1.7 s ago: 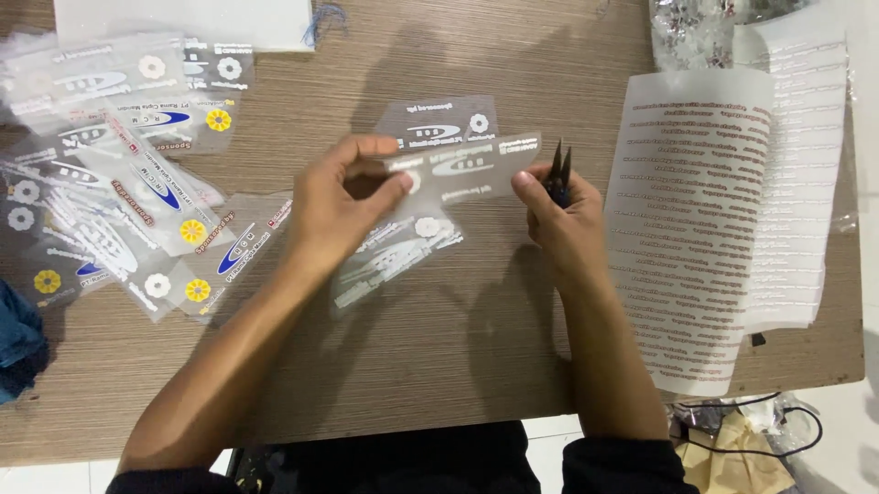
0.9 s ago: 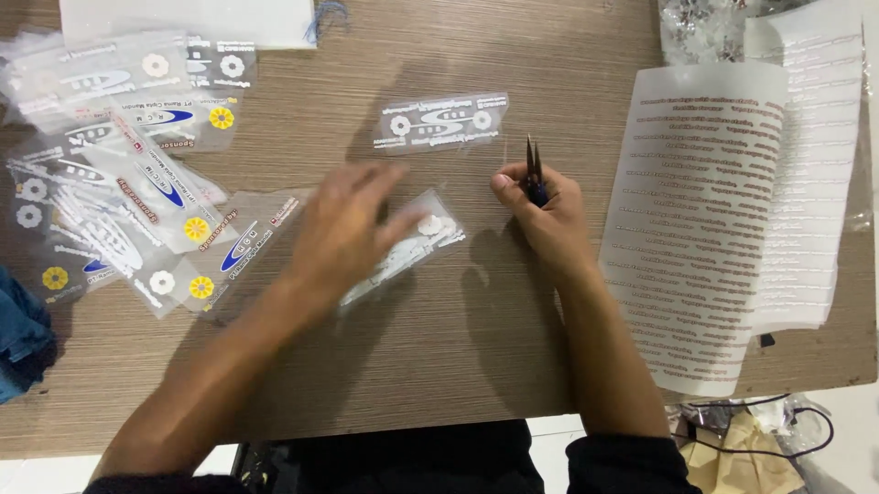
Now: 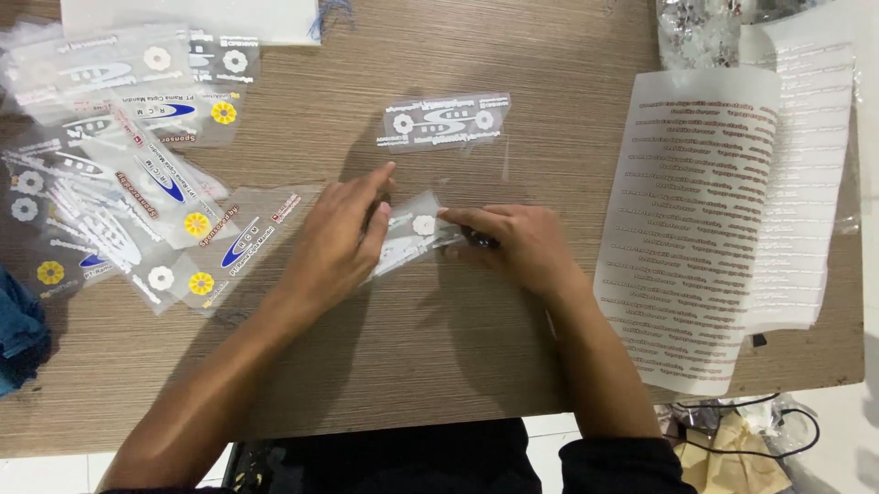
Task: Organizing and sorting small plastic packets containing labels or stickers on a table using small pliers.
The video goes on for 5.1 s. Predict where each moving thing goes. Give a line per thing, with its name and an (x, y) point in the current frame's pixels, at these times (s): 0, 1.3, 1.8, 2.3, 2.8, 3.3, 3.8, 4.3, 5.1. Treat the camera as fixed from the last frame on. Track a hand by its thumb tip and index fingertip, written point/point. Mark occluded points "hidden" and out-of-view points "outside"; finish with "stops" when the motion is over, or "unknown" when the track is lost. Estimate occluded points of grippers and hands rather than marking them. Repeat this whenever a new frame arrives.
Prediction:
small black and blue snips: (478, 237) hidden hidden hidden hidden (497, 234) (460, 235) (452, 239) (451, 239)
clear printed logo label: (398, 240) (432, 231) (428, 214) (462, 155) (396, 228) (400, 263) (400, 273) (399, 277) (399, 280)
left hand: (387, 210)/(396, 166) (397, 236)/(420, 212) (394, 264)/(393, 166) (409, 228)/(412, 169) (402, 242)/(443, 214) (434, 247)/(448, 245) (440, 248)/(442, 251) (430, 239)/(438, 258) (432, 242)/(439, 267)
right hand: (455, 252)/(443, 213) (489, 214)/(489, 222) (510, 200)/(504, 199) (504, 206)/(506, 201) (484, 215)/(475, 209) (451, 235)/(454, 241) (461, 227)/(461, 266) (452, 230)/(454, 274) (449, 232)/(457, 272)

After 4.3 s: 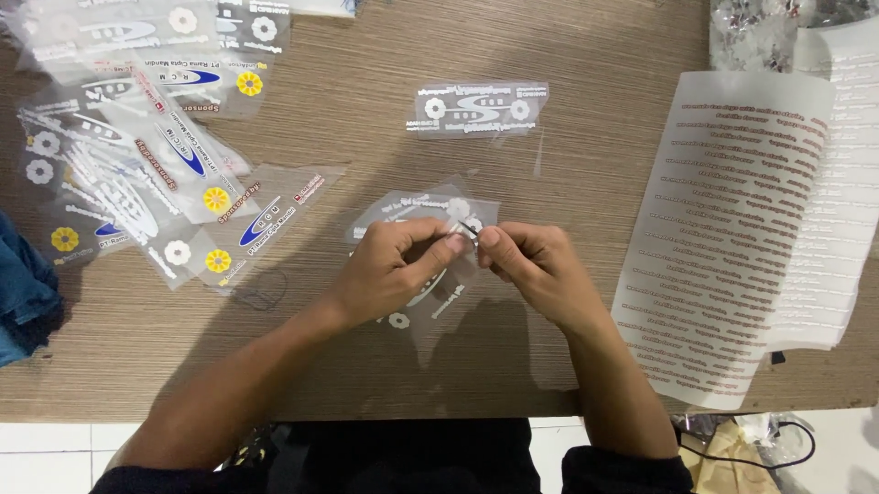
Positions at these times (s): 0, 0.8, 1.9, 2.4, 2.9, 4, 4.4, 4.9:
small black and blue snips: (482, 237) (480, 237) (513, 238) (581, 259) (545, 206) (543, 210) (539, 210) (534, 210)
clear printed logo label: (427, 274) (428, 278) (448, 256) (509, 298) (468, 212) (461, 206) (458, 204) (451, 196)
left hand: (460, 237)/(466, 256) (462, 240)/(466, 266) (447, 223)/(462, 217) (453, 292)/(482, 247) (417, 218)/(417, 207) (397, 181)/(400, 181) (388, 169)/(399, 172) (359, 159)/(403, 176)
right hand: (483, 228)/(481, 273) (479, 230)/(483, 272) (471, 262)/(478, 237) (617, 271)/(545, 298) (514, 221)/(518, 197) (526, 217)/(515, 205) (524, 223)/(513, 206) (514, 221)/(508, 208)

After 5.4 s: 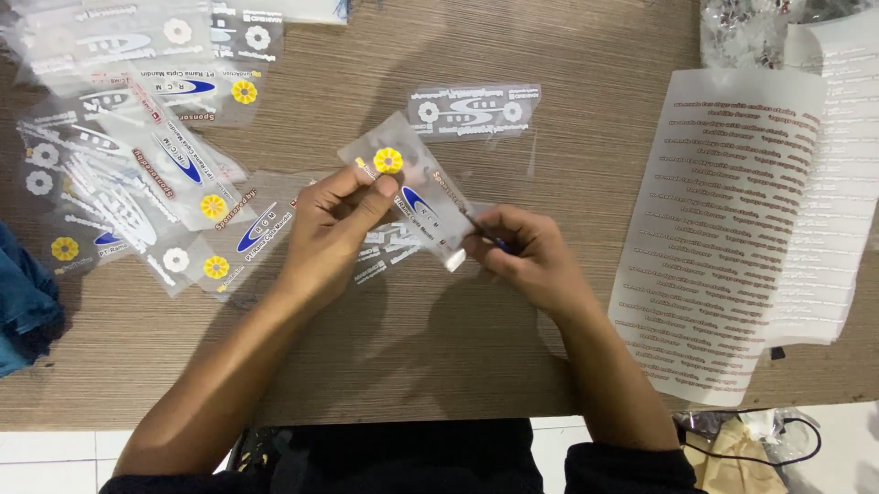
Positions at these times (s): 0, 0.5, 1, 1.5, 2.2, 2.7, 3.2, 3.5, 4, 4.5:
small black and blue snips: (492, 236) (501, 224) (498, 263) (492, 244) (483, 239) (483, 237) (481, 239) stops
clear printed logo label: (413, 195) (433, 196) (435, 222) (442, 268) (417, 279) (418, 280) (421, 282) (418, 284) (423, 289) (423, 294)
left hand: (392, 178)/(404, 180) (404, 208)/(408, 188) (438, 245)/(437, 205) (452, 246)/(453, 205) (436, 237)/(444, 230) (442, 235)/(449, 231) (444, 241)/(451, 237) (445, 239)/(452, 235) (457, 242)/(463, 244) (453, 241)/(459, 241)
right hand: (470, 249)/(466, 234) (476, 228)/(485, 189) (447, 264)/(462, 202) (446, 245)/(454, 265) (488, 236)/(481, 272) (487, 234)/(489, 275) (486, 236)/(491, 275) (483, 238)/(491, 275) (478, 241)/(488, 276) (475, 242)/(483, 274)

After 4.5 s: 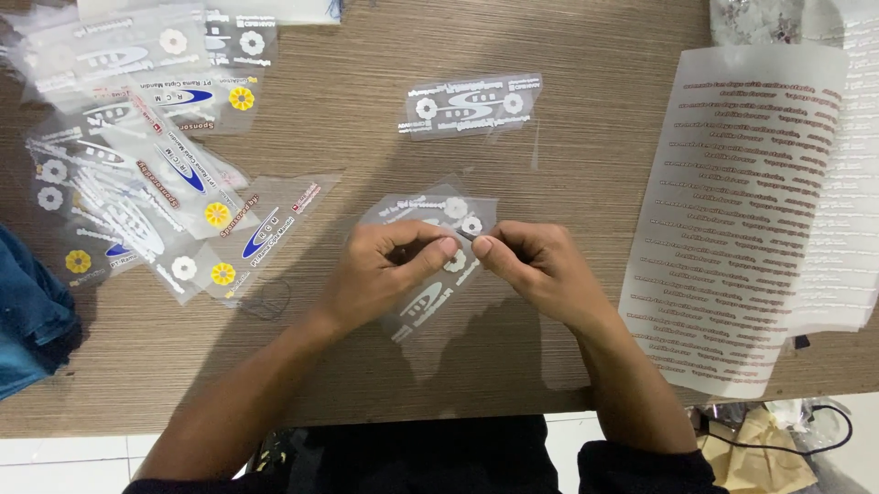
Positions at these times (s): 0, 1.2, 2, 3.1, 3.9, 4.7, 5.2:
small black and blue snips: (475, 239) (469, 244) (594, 146) (539, 225) (545, 201) (537, 209) (528, 225)
clear printed logo label: (424, 295) (434, 308) (490, 147) (475, 112) stops
clear printed logo label: hidden hidden (441, 228) (437, 239) (458, 242) (444, 253) (453, 287)
left hand: (452, 240)/(459, 240) (465, 264)/(471, 262) (414, 198)/(422, 184) (418, 228)/(422, 198) (440, 226)/(454, 219) (424, 217)/(467, 230) (426, 228)/(464, 246)
right hand: (476, 241)/(485, 273) (472, 246)/(480, 275) (567, 136)/(562, 146) (483, 220)/(486, 191) (490, 198)/(498, 191) (495, 209)/(498, 200) (485, 229)/(484, 219)

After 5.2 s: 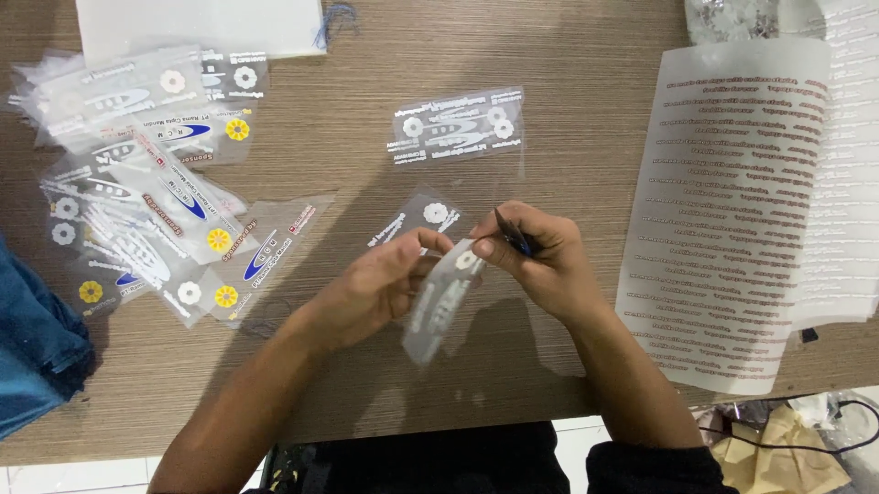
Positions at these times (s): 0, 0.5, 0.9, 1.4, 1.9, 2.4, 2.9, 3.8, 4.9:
small black and blue snips: (514, 235) (513, 252) (491, 265) (480, 275) (485, 276) (500, 267) (503, 256) (547, 204) (472, 238)
clear printed logo label: (444, 299) (435, 295) (435, 295) (431, 293) (445, 300) (452, 298) (459, 302) (447, 262) (410, 283)
clear printed logo label: hidden hidden hidden hidden hidden hidden hidden (345, 310) (305, 297)
left hand: (413, 243)/(455, 258) (432, 245)/(465, 234) (426, 225)/(469, 263) (428, 240)/(457, 288) (428, 236)/(451, 288) (430, 247)/(463, 243) (433, 244)/(460, 242) (393, 269)/(408, 268) (427, 261)/(429, 252)
right hand: (473, 241)/(471, 232) (462, 246)/(469, 220) (462, 242)/(462, 218) (466, 241)/(453, 222) (470, 240)/(458, 230) (468, 240)/(463, 228) (465, 239)/(457, 222) (516, 202)/(510, 201) (480, 234)/(481, 279)

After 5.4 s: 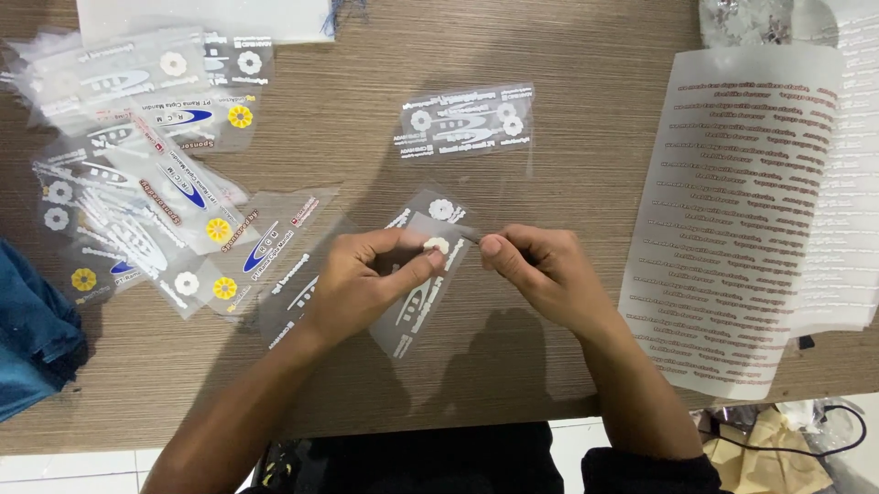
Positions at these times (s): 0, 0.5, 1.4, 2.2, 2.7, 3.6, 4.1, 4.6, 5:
small black and blue snips: (479, 239) (477, 239) (475, 244) (470, 252) (465, 256) (520, 254) (558, 221) (569, 203) (516, 264)
clear printed logo label: (415, 290) (413, 291) (423, 302) (428, 319) (432, 330) (443, 265) (439, 238) (446, 235) (444, 301)
left hand: (439, 261)/(443, 253) (439, 257)/(444, 252) (447, 266)/(450, 262) (454, 279)/(458, 277) (462, 289)/(463, 281) (446, 241)/(436, 214) (421, 236)/(384, 191) (421, 239)/(388, 190) (464, 295)/(461, 258)
right hand: (486, 238)/(490, 273) (485, 238)/(497, 277) (482, 247)/(488, 278) (476, 249)/(485, 279) (473, 252)/(486, 285) (482, 250)/(485, 200) (504, 222)/(514, 215) (500, 227)/(531, 174) (460, 286)/(482, 257)

